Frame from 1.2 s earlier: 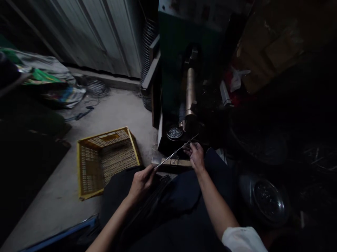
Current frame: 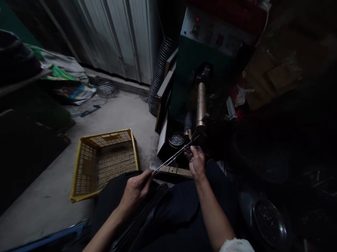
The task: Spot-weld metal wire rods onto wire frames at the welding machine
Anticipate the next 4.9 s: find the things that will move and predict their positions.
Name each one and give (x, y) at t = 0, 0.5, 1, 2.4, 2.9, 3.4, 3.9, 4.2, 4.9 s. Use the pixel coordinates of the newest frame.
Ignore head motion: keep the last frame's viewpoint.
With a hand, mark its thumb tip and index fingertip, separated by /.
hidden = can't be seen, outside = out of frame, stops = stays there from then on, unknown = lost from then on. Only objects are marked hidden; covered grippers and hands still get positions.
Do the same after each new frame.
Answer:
long metal wire rod assembly: (175, 155) (176, 153) (177, 152) hidden hidden (184, 149) (196, 142) (188, 144) (188, 143)
left hand: (153, 176)/(155, 178) (155, 173)/(154, 180) (161, 170)/(158, 177) unknown
right hand: (191, 147)/(193, 147) (191, 144)/(193, 145) (194, 143)/(195, 145) (258, 210)/(259, 206) (262, 212)/(262, 212) (246, 179)/(243, 179) (191, 150)/(190, 153) (191, 146)/(189, 149) (193, 143)/(192, 145)

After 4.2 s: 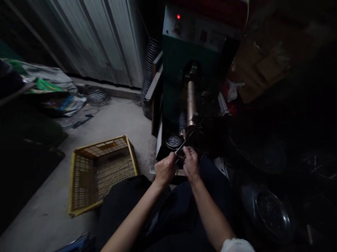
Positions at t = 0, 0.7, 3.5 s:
right hand: (185, 147)/(184, 150) (187, 143)/(187, 145) (195, 211)/(194, 204)

